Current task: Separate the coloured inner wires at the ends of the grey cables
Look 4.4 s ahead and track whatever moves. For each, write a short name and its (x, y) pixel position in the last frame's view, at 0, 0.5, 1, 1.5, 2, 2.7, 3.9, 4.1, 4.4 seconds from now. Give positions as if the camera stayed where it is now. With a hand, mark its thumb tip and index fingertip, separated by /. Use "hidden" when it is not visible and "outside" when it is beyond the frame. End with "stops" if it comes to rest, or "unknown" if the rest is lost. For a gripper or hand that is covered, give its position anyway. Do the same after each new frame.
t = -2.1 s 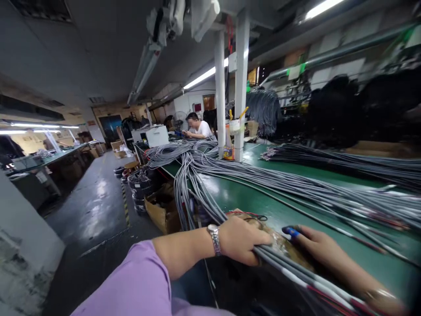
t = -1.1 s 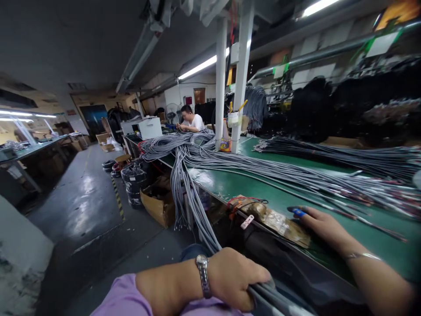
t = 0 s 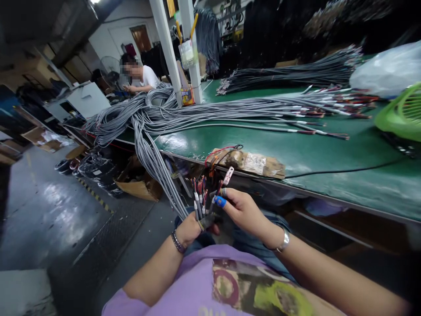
bundle of grey cables: (188, 213) (192, 212) (192, 215) (180, 218) (152, 210) (195, 202) (189, 196) (196, 201) (204, 202)
left hand: (216, 217)/(218, 229) (216, 214)/(223, 224) (217, 225)/(226, 233) (192, 221)/(203, 220) (169, 228)/(172, 233) (217, 199)/(222, 195) (215, 199)/(214, 207) (220, 202)/(217, 214) (230, 209)/(226, 216)
right hand: (217, 199)/(218, 206) (219, 198)/(214, 198) (209, 212)/(211, 215) (228, 208)/(220, 212) (241, 211)/(239, 212) (218, 213)/(216, 214) (222, 209)/(224, 215) (219, 200)/(223, 202) (220, 199)/(224, 204)

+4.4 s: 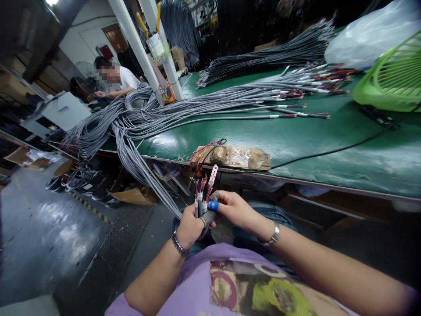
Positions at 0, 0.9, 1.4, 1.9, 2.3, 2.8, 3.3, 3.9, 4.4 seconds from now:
bundle of grey cables: (191, 209) (184, 203) (184, 203) (181, 203) (184, 205) (183, 206) (183, 205) (185, 202) (183, 197)
left hand: (218, 212)/(215, 219) (210, 205)/(210, 216) (211, 208)/(211, 219) (206, 205)/(208, 215) (207, 206)/(209, 216) (208, 208)/(210, 218) (208, 207)/(209, 218) (212, 207)/(210, 220) (208, 205)/(207, 211)
right hand: (205, 204)/(211, 207) (208, 202)/(211, 204) (206, 202)/(211, 206) (212, 197)/(212, 202) (209, 202)/(212, 204) (207, 204)/(210, 205) (209, 200)/(213, 206) (206, 201)/(209, 205) (224, 178)/(221, 186)

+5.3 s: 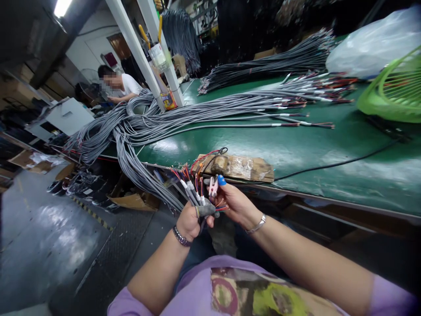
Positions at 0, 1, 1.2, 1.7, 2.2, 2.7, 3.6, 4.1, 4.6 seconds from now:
bundle of grey cables: (185, 198) (185, 199) (186, 200) (184, 208) stops
left hand: (214, 207)/(211, 209) (214, 205)/(213, 215) (215, 206)/(214, 213) (212, 211)/(213, 222) (210, 203)/(214, 213) (211, 205)/(215, 219) stops

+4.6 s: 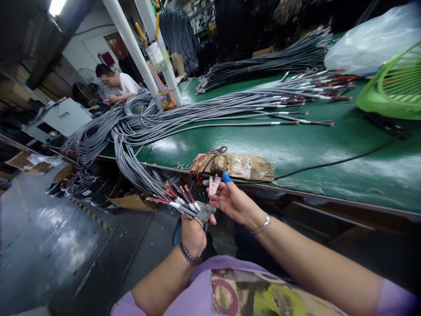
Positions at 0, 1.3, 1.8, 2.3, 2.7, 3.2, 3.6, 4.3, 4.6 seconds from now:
bundle of grey cables: (183, 206) (184, 212) (182, 206) (185, 202) (185, 205) (188, 215) (184, 214) (185, 201) (186, 200)
left hand: (209, 206)/(213, 218) (212, 212)/(215, 226) (209, 204)/(213, 217) (213, 200)/(217, 214) (212, 203)/(217, 217) (215, 214)/(219, 227) (208, 212)/(215, 223) (211, 200)/(217, 213) (212, 200)/(217, 213)
right hand: (222, 173)/(209, 183) (211, 207)/(212, 213) (217, 181)/(211, 190) (219, 173)/(209, 185) (223, 176)/(211, 188) (212, 211)/(216, 215) (212, 212)/(216, 216) (221, 177)/(212, 190) (218, 173)/(208, 185)

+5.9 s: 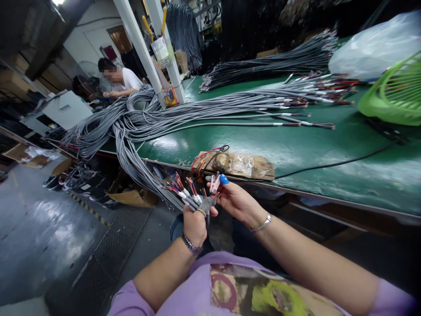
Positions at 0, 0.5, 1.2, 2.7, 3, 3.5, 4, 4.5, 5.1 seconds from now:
bundle of grey cables: (186, 198) (185, 207) (179, 204) (181, 207) (179, 204) (183, 198) (185, 199) (192, 213) (185, 200)
left hand: (211, 197)/(214, 209) (210, 206)/(215, 219) (205, 205)/(209, 213) (208, 206)/(212, 218) (205, 202)/(209, 213) (209, 198)/(213, 208) (211, 199)/(215, 212) (219, 213)/(220, 225) (212, 198)/(215, 209)
right hand: (219, 175)/(213, 182) (213, 205)/(214, 209) (212, 208)/(216, 211) (212, 203)/(216, 207) (223, 183)/(220, 193) (218, 175)/(214, 184) (222, 175)/(213, 185) (210, 205)/(216, 210) (218, 175)/(213, 187)

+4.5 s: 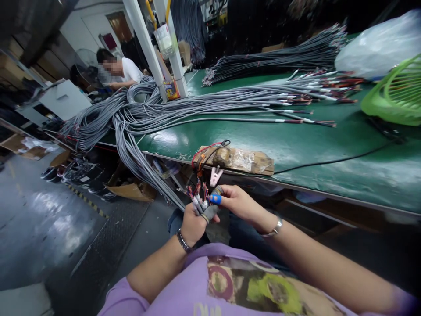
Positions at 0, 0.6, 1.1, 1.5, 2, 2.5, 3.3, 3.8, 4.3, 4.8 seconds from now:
bundle of grey cables: (191, 205) (185, 192) (185, 192) (190, 204) (179, 193) (185, 195) (181, 191) (184, 188) (184, 197) (184, 201)
left hand: (217, 205)/(218, 217) (212, 190)/(214, 201) (212, 193)/(213, 204) (214, 203)/(217, 213) (207, 193)/(209, 205) (211, 196)/(213, 207) (208, 191)/(211, 203) (210, 189)/(212, 201) (208, 195)/(212, 208) (210, 203)/(212, 216)
right hand: (210, 198)/(215, 203) (219, 169)/(212, 180) (225, 168)/(214, 180) (213, 196)/(216, 200) (223, 172)/(216, 183) (211, 192)/(210, 196) (221, 170)/(213, 180) (222, 167)/(211, 178) (218, 188)/(213, 193) (212, 201)/(216, 204)

